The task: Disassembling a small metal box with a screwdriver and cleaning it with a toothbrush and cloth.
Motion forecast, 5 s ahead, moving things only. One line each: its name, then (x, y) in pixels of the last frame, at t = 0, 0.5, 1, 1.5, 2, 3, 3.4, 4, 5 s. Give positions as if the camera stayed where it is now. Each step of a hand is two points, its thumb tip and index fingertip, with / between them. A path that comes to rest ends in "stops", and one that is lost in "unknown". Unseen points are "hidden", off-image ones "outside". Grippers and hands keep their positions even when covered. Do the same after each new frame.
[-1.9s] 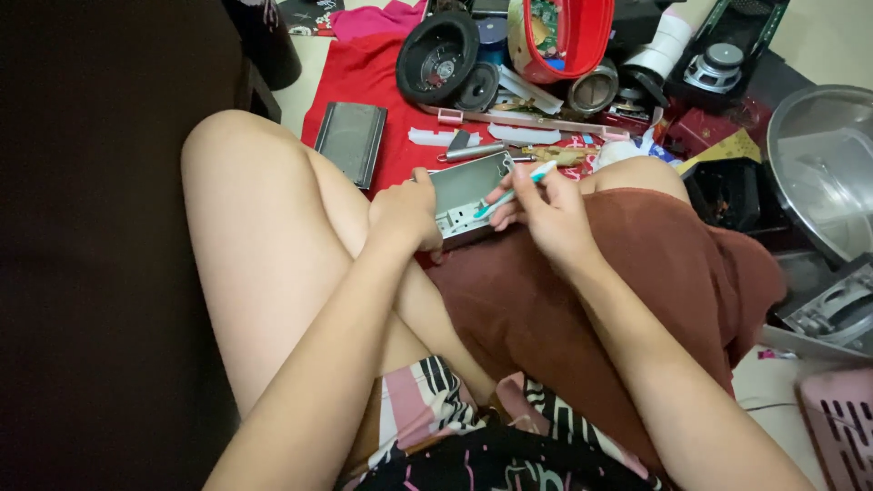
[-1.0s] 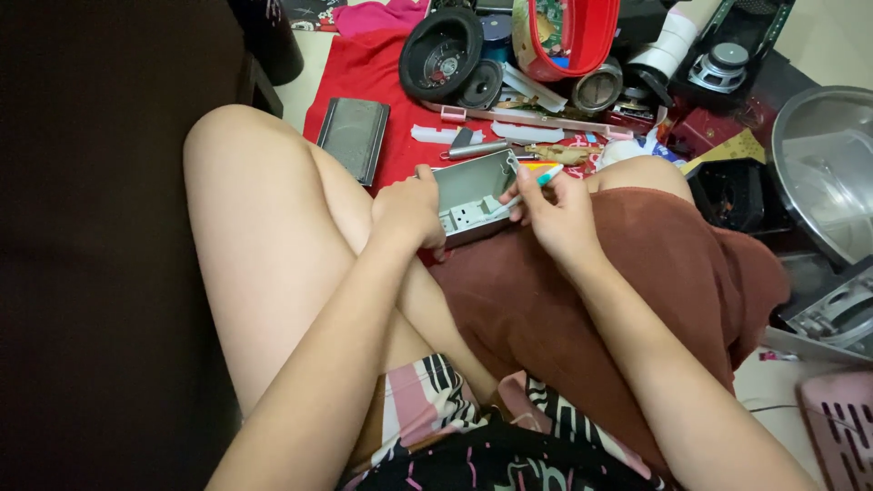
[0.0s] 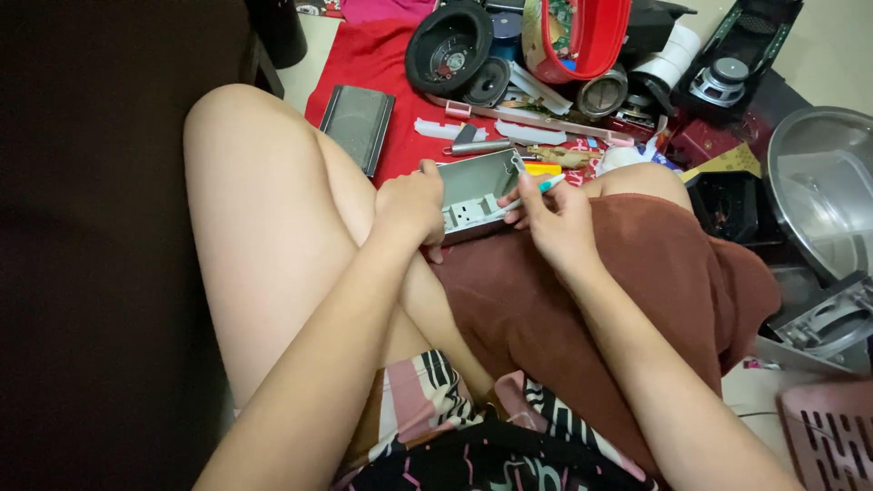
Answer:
open gray metal box: (479, 195) (480, 194) (481, 192) (475, 192) (488, 191) (483, 209) (483, 212) (486, 210) (483, 205)
white and teal toothbrush: (516, 203) (521, 194) (528, 199) (512, 195) (546, 201) (495, 244) (528, 217) (473, 272) (479, 245)
left hand: (423, 237)/(420, 168) (424, 239)/(421, 167) (423, 241)/(418, 164) (420, 240)/(417, 169) (449, 258)/(437, 148) (426, 255)/(438, 203) (427, 244)/(442, 205) (427, 242)/(441, 201) (426, 239)/(437, 195)
right hand: (526, 174)/(513, 195) (549, 153)/(523, 183) (567, 155)/(544, 182) (541, 152)/(520, 180) (549, 177)/(540, 198) (477, 231)/(500, 267) (511, 193)/(517, 236) (441, 274)/(481, 306) (451, 242)/(485, 277)

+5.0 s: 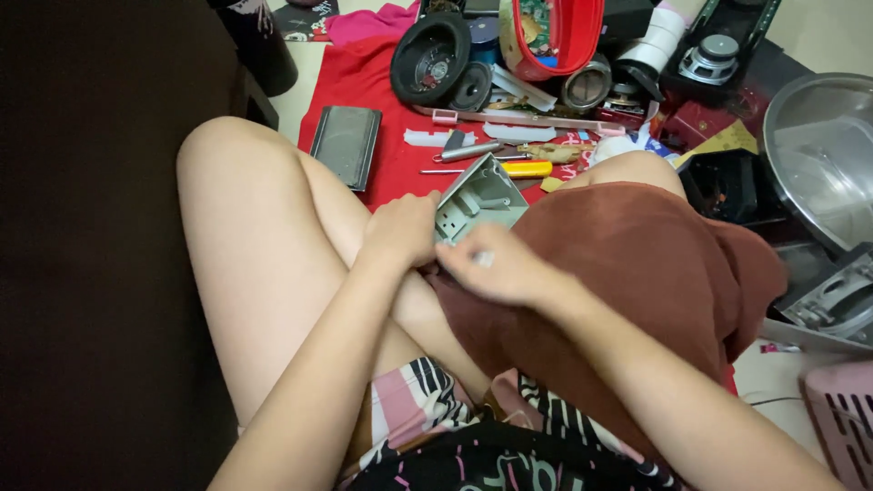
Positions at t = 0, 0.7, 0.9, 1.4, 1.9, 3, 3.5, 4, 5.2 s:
white and teal toothbrush: (471, 252) (480, 252) (474, 251) (484, 247) (488, 237) (518, 233) (507, 245) (513, 232) (507, 237)
right hand: (443, 252)/(479, 283) (439, 245)/(476, 286) (437, 248)/(467, 285) (451, 238)/(488, 275) (482, 221)/(486, 244) (518, 220)/(517, 236) (502, 239)/(505, 250) (517, 225)/(516, 239) (507, 230)/(509, 241)

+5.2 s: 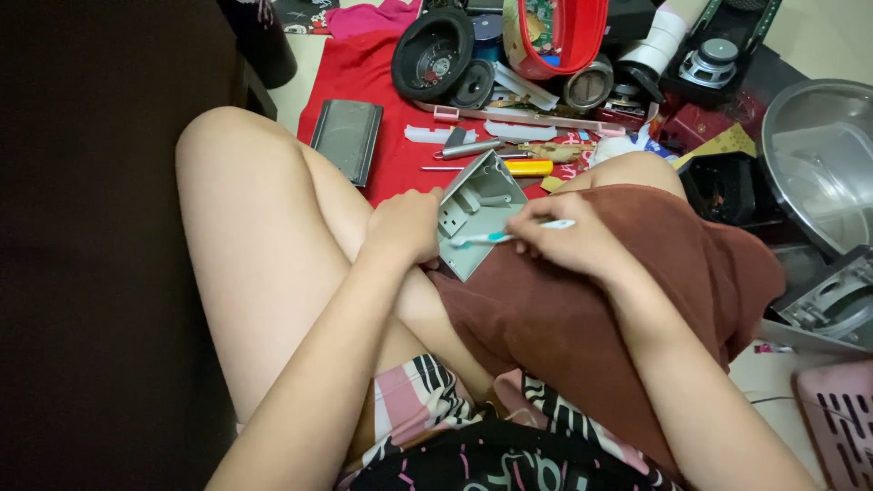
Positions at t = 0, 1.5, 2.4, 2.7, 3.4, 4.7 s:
white and teal toothbrush: (510, 235) (501, 224) (510, 202) (489, 230) (486, 229) (483, 220)
right hand: (510, 227)/(511, 239) (504, 188)/(491, 220) (533, 161)/(489, 198) (491, 189)/(456, 226) (484, 202)/(464, 224) (476, 211)/(464, 215)

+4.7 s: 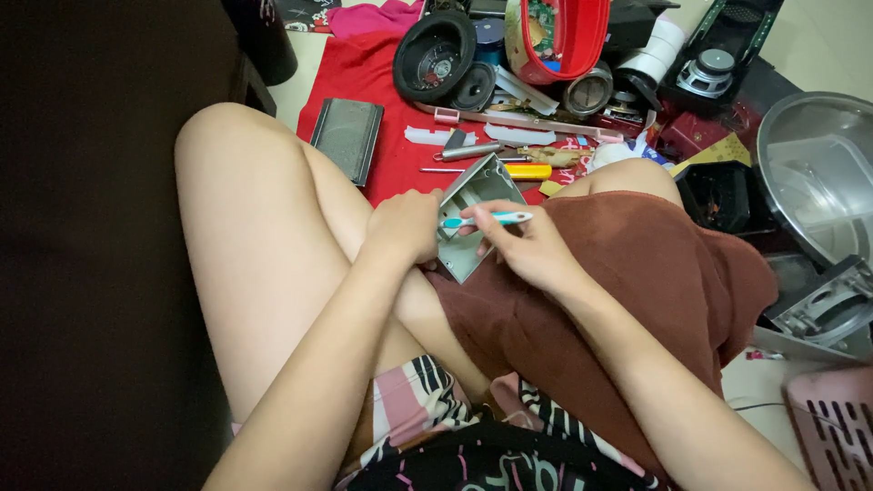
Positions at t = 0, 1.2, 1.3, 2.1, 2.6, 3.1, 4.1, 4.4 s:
white and teal toothbrush: (482, 221) (498, 202) (500, 200) (477, 223) (480, 221) (481, 218) (511, 205) (490, 221)
right hand: (474, 212)/(463, 215) (508, 187)/(486, 193) (515, 184)/(492, 188) (474, 214)/(458, 220) (479, 210)/(462, 215) (483, 207)/(464, 211) (505, 185)/(497, 212) (475, 205)/(476, 232)

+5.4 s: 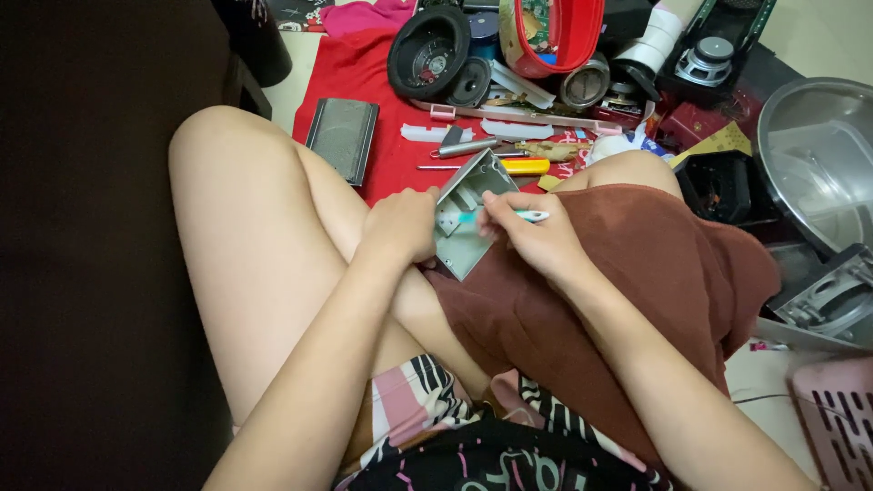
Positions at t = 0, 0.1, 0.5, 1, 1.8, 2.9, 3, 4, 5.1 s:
white and teal toothbrush: (495, 217) (498, 217) (499, 208) (500, 209) (502, 210) (522, 195) (524, 206) (530, 212) (497, 208)
right hand: (479, 195)/(476, 224) (482, 193)/(479, 224) (487, 188)/(484, 215) (488, 191)/(485, 217) (494, 192)/(497, 222) (516, 176)/(520, 218) (518, 175)/(518, 219) (526, 170)/(524, 219) (488, 185)/(488, 219)

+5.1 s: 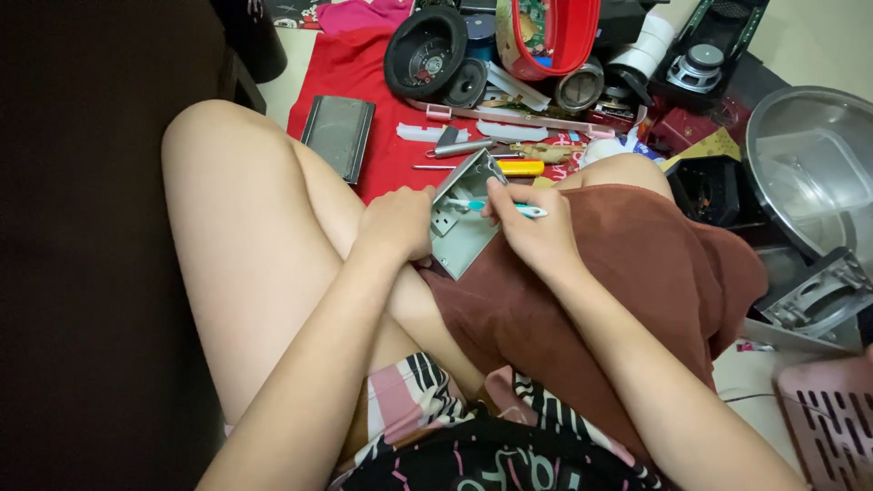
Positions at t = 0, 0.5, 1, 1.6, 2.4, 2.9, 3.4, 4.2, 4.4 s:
white and teal toothbrush: (495, 207) (498, 204) (498, 204) (499, 206) (475, 239) (484, 222) (477, 221) (480, 216) (478, 223)
right hand: (486, 184)/(485, 218) (493, 184)/(486, 212) (494, 184)/(487, 213) (499, 183)/(492, 217) (465, 227)/(463, 250) (484, 216)/(484, 212) (476, 201)/(472, 209) (487, 201)/(481, 201) (481, 202)/(476, 208)

